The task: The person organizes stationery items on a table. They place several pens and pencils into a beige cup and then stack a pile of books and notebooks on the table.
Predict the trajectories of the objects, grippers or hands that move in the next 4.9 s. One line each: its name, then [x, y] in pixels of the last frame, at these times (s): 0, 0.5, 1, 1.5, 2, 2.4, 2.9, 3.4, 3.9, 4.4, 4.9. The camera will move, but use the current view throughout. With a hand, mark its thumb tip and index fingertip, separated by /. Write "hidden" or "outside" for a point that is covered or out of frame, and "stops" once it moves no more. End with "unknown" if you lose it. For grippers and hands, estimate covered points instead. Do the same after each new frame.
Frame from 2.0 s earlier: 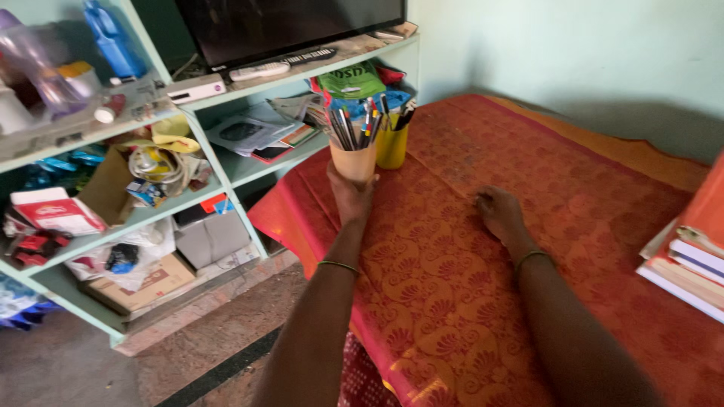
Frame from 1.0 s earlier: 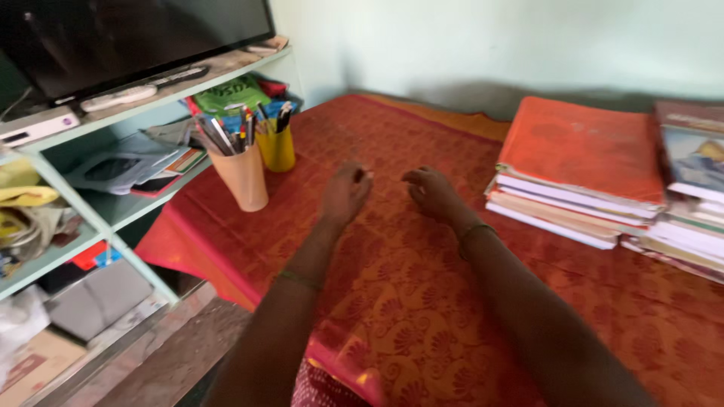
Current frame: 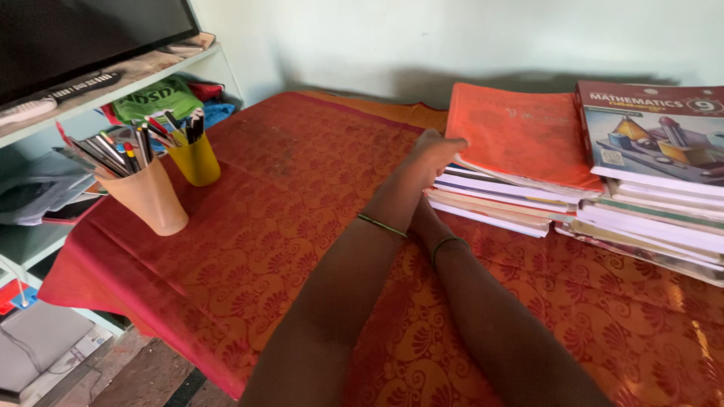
orange notebook with white writing: [520, 136] [417, 137] [305, 157] [296, 168] [282, 171] [283, 169] [282, 171] [287, 168] [285, 168] [280, 167] [278, 166]
left hand: [466, 141]/[449, 152] [342, 148]/[348, 146] [240, 185]/[244, 175] [221, 179]/[227, 184] [228, 188]/[207, 182] [241, 190]/[213, 182] [245, 197]/[219, 183] [265, 197]/[248, 183] [271, 198]/[260, 185] [275, 191]/[277, 184] [419, 162]/[412, 165]
right hand: [389, 207]/[392, 195] [391, 193]/[392, 182] [380, 168]/[364, 175] [329, 165]/[331, 166] [299, 180]/[308, 166] [300, 184]/[329, 163] [304, 185]/[328, 163] [301, 192]/[312, 171] [302, 193]/[309, 176] [338, 190]/[338, 179] [486, 146]/[483, 131]

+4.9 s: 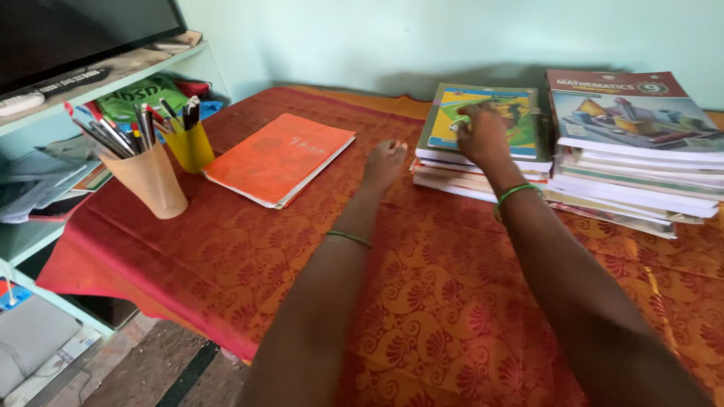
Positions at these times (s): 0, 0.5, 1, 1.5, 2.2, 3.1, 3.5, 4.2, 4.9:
yellow and blue footballer notebook: [486, 121] [477, 124] [430, 131] [347, 133] [282, 162] [274, 158] [273, 156] [266, 162] [266, 162]
green Social Science textbook: [541, 124] [541, 124] [541, 124] [541, 124] [541, 124] [541, 124] [541, 124] [541, 124] [477, 124]
left hand: [404, 144]/[398, 149] [424, 145]/[421, 135] [388, 144]/[393, 146] [274, 157]/[284, 153] [226, 178]/[220, 165] [240, 184]/[222, 170] [249, 183]/[234, 166] [271, 194]/[269, 184] [417, 148]/[407, 150]
right hand: [464, 125]/[460, 112] [485, 143]/[493, 143] [443, 150]/[446, 151] [369, 151]/[391, 123] [302, 167]/[316, 150] [286, 170]/[306, 157] [293, 165]/[299, 163] [322, 176]/[320, 171] [504, 135]/[516, 137]

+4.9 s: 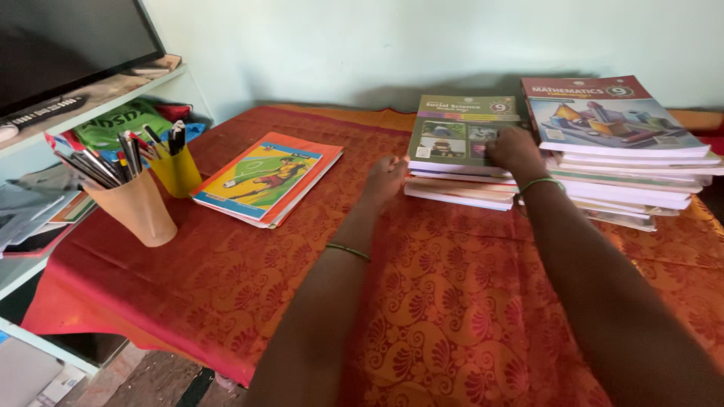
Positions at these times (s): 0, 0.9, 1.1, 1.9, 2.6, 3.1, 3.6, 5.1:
green Social Science textbook: [464, 132] [426, 146] [418, 151] [327, 170] [279, 177] [275, 175] [273, 173] [265, 168]
pinkish-red Mountain notebook: hidden [487, 141] [487, 141] [487, 141] [487, 141] [487, 141] [487, 141] [467, 141]
left hand: [407, 157]/[397, 159] [408, 173]/[395, 171] [395, 180]/[374, 173] [264, 194]/[255, 182] [225, 197]/[204, 200] [224, 198]/[200, 200] [224, 196]/[191, 196] [418, 167]/[409, 171]
right hand: [489, 142]/[500, 144] [444, 172]/[458, 168] [453, 169]/[470, 145] [368, 162]/[370, 157] [310, 172]/[309, 170] [311, 167]/[316, 166] [303, 172]/[310, 172] [491, 165]/[495, 164]

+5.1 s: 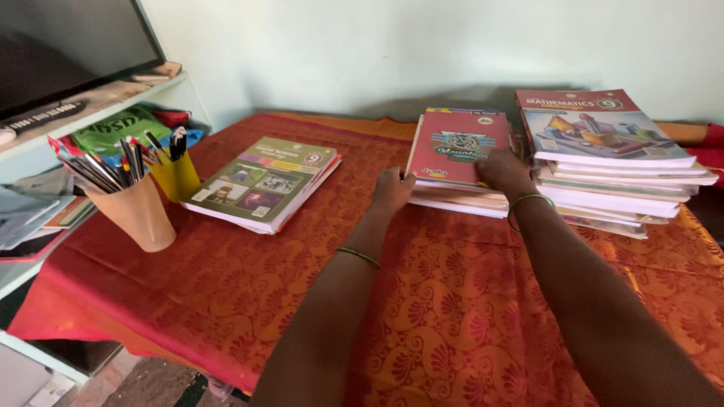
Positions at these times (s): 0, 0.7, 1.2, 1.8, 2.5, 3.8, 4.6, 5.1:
pinkish-red Mountain notebook: [460, 147] [447, 152] [452, 149] [445, 134] [300, 163] [270, 170] [266, 178] [265, 177]
left hand: [412, 173]/[404, 178] [403, 177]/[397, 185] [410, 154]/[403, 155] [410, 147]/[409, 138] [220, 176]/[232, 180] [221, 204]/[194, 198] [254, 209]/[200, 208] [265, 211]/[206, 204]
right hand: [483, 170]/[487, 170] [473, 155]/[493, 154] [476, 160]/[490, 152] [480, 155]/[487, 154] [332, 158]/[335, 158] [298, 178]/[302, 174] [313, 190]/[308, 181] [309, 196]/[306, 181]

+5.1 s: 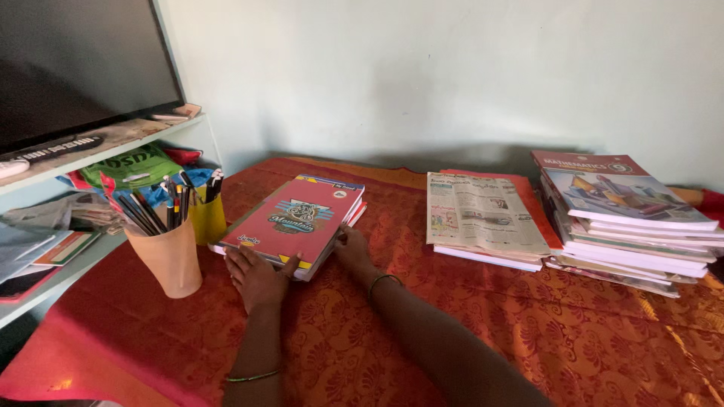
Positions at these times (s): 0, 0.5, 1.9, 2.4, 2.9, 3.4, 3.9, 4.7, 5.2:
newspaper-covered book: [482, 215] [482, 215] [460, 215] [459, 214] [477, 210] [459, 211] [458, 207] [340, 202] [294, 219]
left hand: [301, 256]/[237, 246] [285, 246]/[263, 229] [431, 233]/[426, 230] [430, 232]/[421, 227] [443, 233]/[433, 229] [429, 223]/[426, 220] [420, 195]/[421, 195] [260, 213]/[267, 212] [241, 245]/[217, 235]
right hand: [337, 241]/[334, 225] [374, 225]/[369, 213] [489, 222]/[508, 202] [497, 219]/[508, 215] [525, 200]/[527, 190] [498, 207]/[517, 204] [487, 209]/[499, 207] [377, 205]/[377, 196] [329, 220]/[344, 211]

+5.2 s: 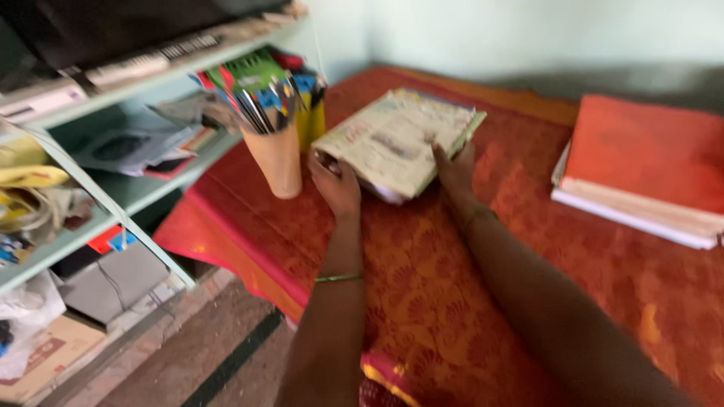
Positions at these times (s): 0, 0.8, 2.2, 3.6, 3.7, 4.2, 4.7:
plain orange notebook: [654, 153] [654, 153] [654, 153] [598, 144] [598, 142] [571, 144] [459, 110]
left hand: [340, 162]/[318, 149] [360, 155]/[316, 151] [365, 163]/[334, 141] [575, 167]/[563, 171] [574, 169]/[566, 172] [567, 150]/[555, 131] [405, 141]/[392, 133]
right hand: [435, 145]/[454, 136] [436, 144]/[453, 131] [484, 155]/[490, 139] [710, 154]/[713, 151] [703, 154]/[714, 162] [681, 146]/[665, 150] [532, 104]/[540, 83]

